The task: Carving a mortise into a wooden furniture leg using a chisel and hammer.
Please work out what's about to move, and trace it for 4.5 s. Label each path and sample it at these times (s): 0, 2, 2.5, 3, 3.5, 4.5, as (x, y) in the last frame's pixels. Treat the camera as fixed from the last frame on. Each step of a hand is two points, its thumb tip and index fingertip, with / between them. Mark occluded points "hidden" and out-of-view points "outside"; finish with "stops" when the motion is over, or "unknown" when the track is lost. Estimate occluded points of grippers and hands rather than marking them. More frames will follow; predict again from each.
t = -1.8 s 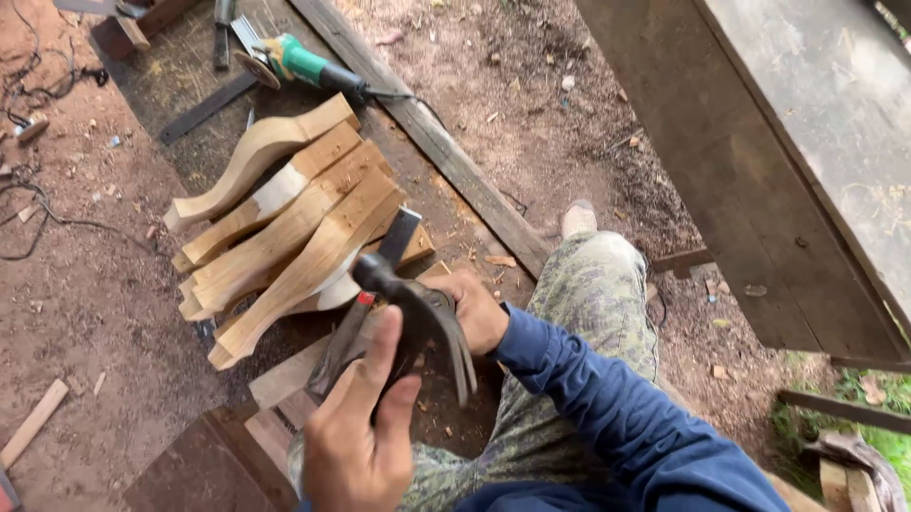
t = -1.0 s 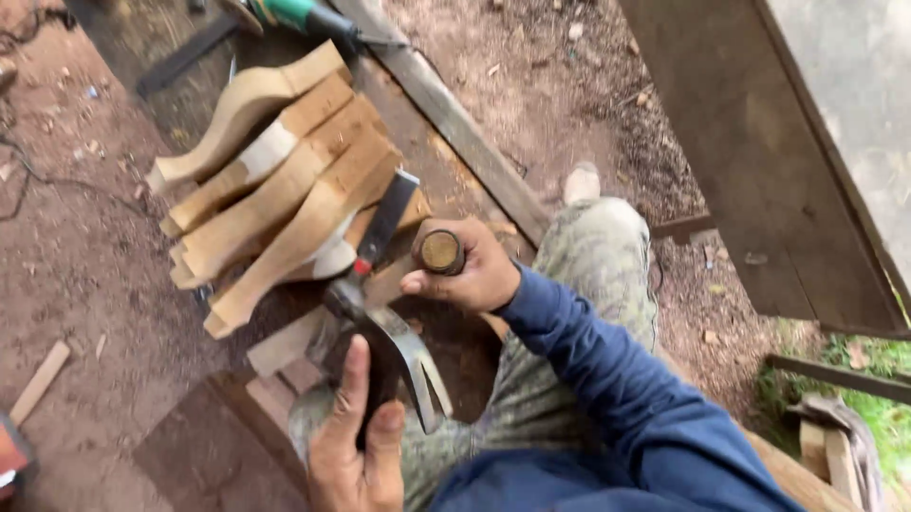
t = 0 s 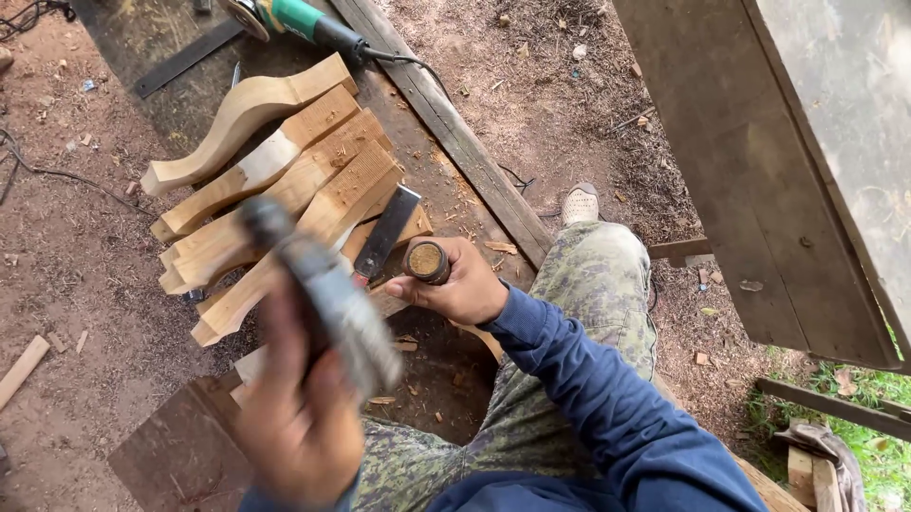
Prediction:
claw hammer: (320, 302) hidden hidden (382, 427) (362, 247) (397, 277)
wooden-handled chisel: (428, 265) (455, 258) (441, 258) (424, 252) (427, 256) hidden
right hand: (394, 294)/(417, 290) (416, 287)/(442, 278) (405, 286)/(434, 281) (389, 284)/(408, 282) (393, 280)/(394, 270) (412, 285)/(409, 275)

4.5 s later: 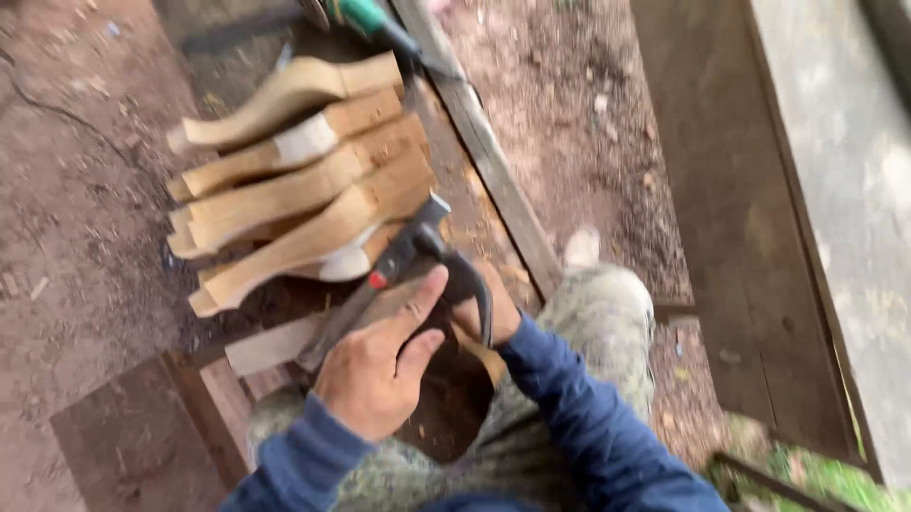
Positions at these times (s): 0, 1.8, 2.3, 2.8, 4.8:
wooden-handled chisel: hidden (508, 319) (508, 321) (499, 332) (538, 320)
right hand: (439, 293)/(437, 284) (465, 332)/(481, 327) (464, 336)/(483, 331) (453, 340)/(477, 338) (500, 309)/(514, 316)

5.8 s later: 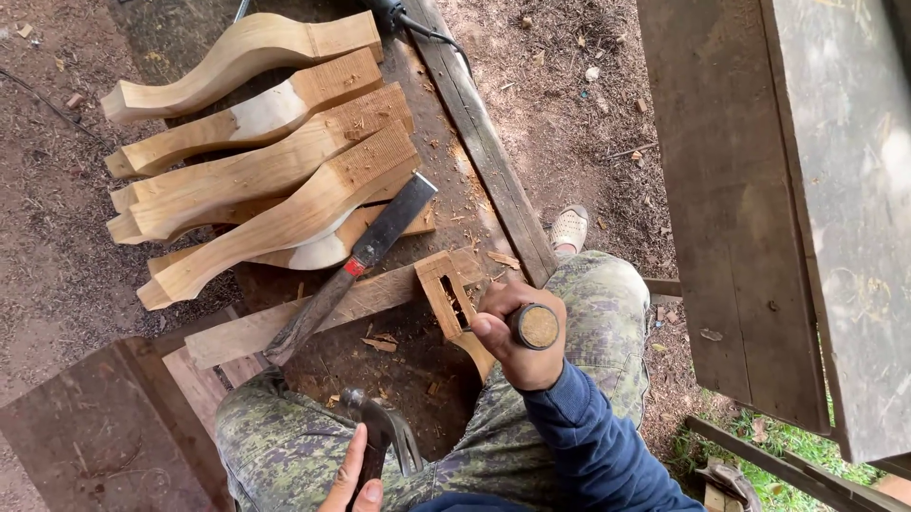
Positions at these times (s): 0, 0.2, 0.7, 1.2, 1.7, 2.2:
claw hammer: (379, 430) (393, 400) (566, 408) (488, 367) (523, 412) (501, 420)
wooden-handled chisel: (524, 326) (516, 317) (504, 332) (498, 327) (493, 323) (485, 352)
left hand: (369, 504)/(362, 467) (380, 464)/(369, 400) (510, 488)/(528, 409) (461, 444)/(478, 372) (476, 510)/(495, 420) (468, 491)/(483, 435)
right hand: (478, 320)/(494, 324) (464, 311)/(484, 320) (453, 322)/(470, 331) (445, 334)/(460, 347) (447, 323)/(459, 333) (433, 342)/(461, 358)

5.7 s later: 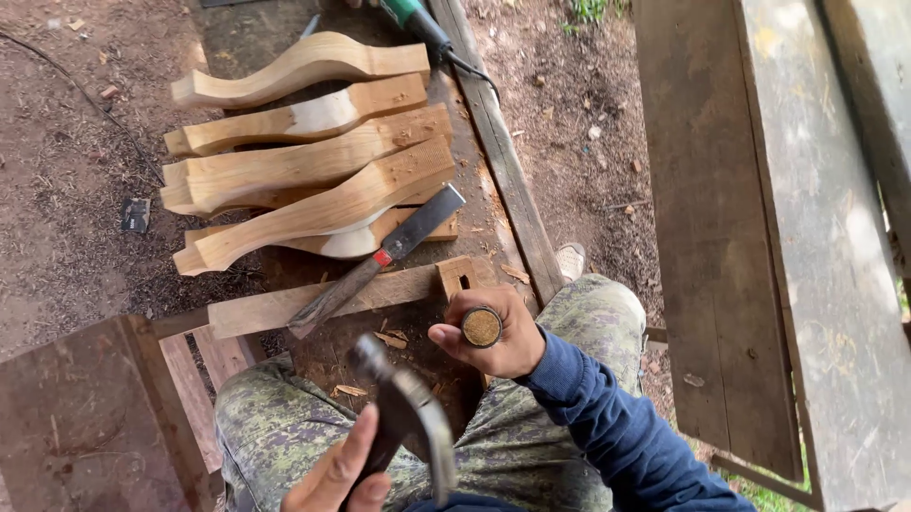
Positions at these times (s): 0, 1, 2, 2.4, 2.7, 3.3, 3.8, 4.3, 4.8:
claw hammer: (399, 412) (501, 379) (486, 341) (396, 376) (400, 372) (404, 367) stops
wooden-handled chisel: (480, 326) hidden hidden (483, 315) (502, 359) (542, 282) (529, 299) (517, 328) (516, 319)
left hand: (376, 456)/(369, 395) (465, 434)/(474, 364) (454, 403)/(455, 336) (393, 419)/(378, 381) (398, 417)/(382, 374) (403, 413)/(390, 369) stops
right hand: (436, 335)/(460, 337) (462, 373)/(470, 356) (476, 360)/(476, 333) (439, 319)/(465, 318) (463, 376)/(484, 367) (502, 291)/(521, 261) (523, 311)/(522, 313) (491, 346)/(501, 347) (493, 335)/(501, 337)

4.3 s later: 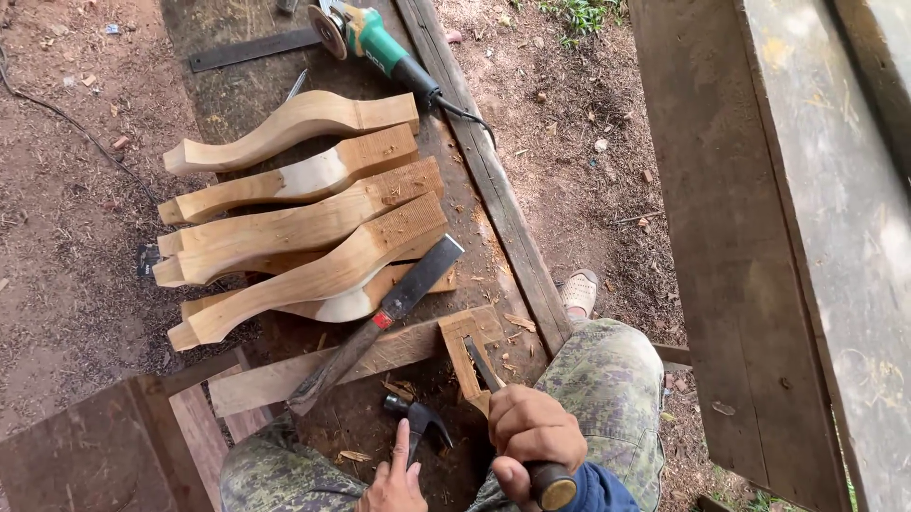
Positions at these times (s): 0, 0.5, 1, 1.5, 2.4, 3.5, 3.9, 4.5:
claw hammer: (417, 422) (418, 420) (419, 417) (420, 417) (573, 483) (505, 413) (499, 445) (511, 447)
wooden-handled chisel: (524, 434) (522, 422) (525, 412) (527, 405) (504, 406) (483, 391) (494, 407) (472, 361)
left hand: (414, 467)/(400, 422) (416, 466)/(401, 420) (416, 464)/(402, 419) (417, 465)/(403, 419) (533, 492)/(479, 505) (467, 499)/(486, 426) (467, 504)/(476, 430) outside/(475, 431)
right hand: (495, 457)/(507, 454) (498, 444)/(506, 441) (498, 434)/(508, 433) (502, 425)/(508, 426) (482, 390)/(489, 401) (447, 388)/(471, 395) (441, 374)/(443, 332) (436, 374)/(453, 356)

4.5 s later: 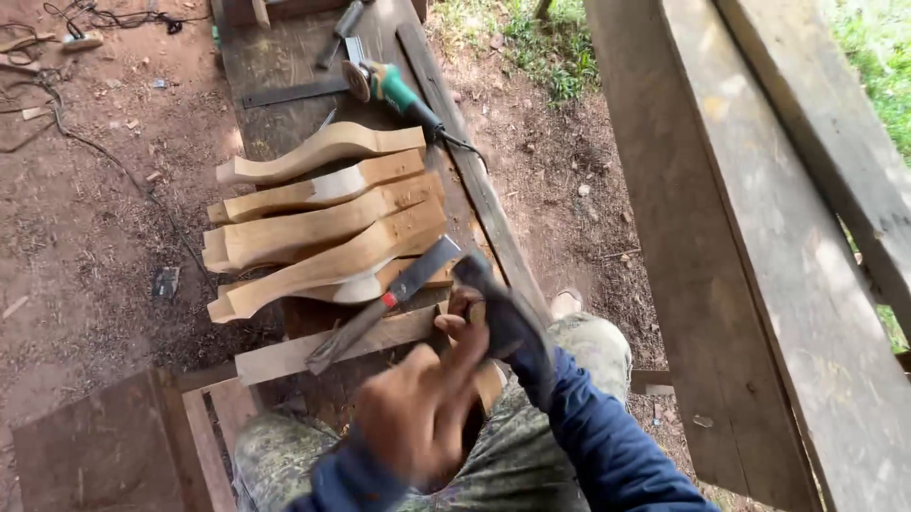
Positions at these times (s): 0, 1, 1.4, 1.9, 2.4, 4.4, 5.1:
claw hammer: (501, 320) (505, 325) (440, 331) (423, 381) (427, 401) (565, 393) (566, 397)
wooden-handled chisel: (473, 311) (471, 314) (489, 334) (510, 316) (531, 336) (509, 343) (502, 351)
left hand: (470, 371)/(475, 311) (477, 386)/(472, 323) (427, 380)/(418, 333) (420, 422)/(404, 393) (428, 443)/(405, 409) (517, 454)/(507, 418) (514, 431)/(520, 376)
right hand: (443, 323)/(457, 308) (445, 335)/(445, 312) (457, 347)/(468, 334) (476, 323)/(492, 320) (511, 350)/(522, 352) (488, 326)/(498, 334) (478, 323)/(486, 329)

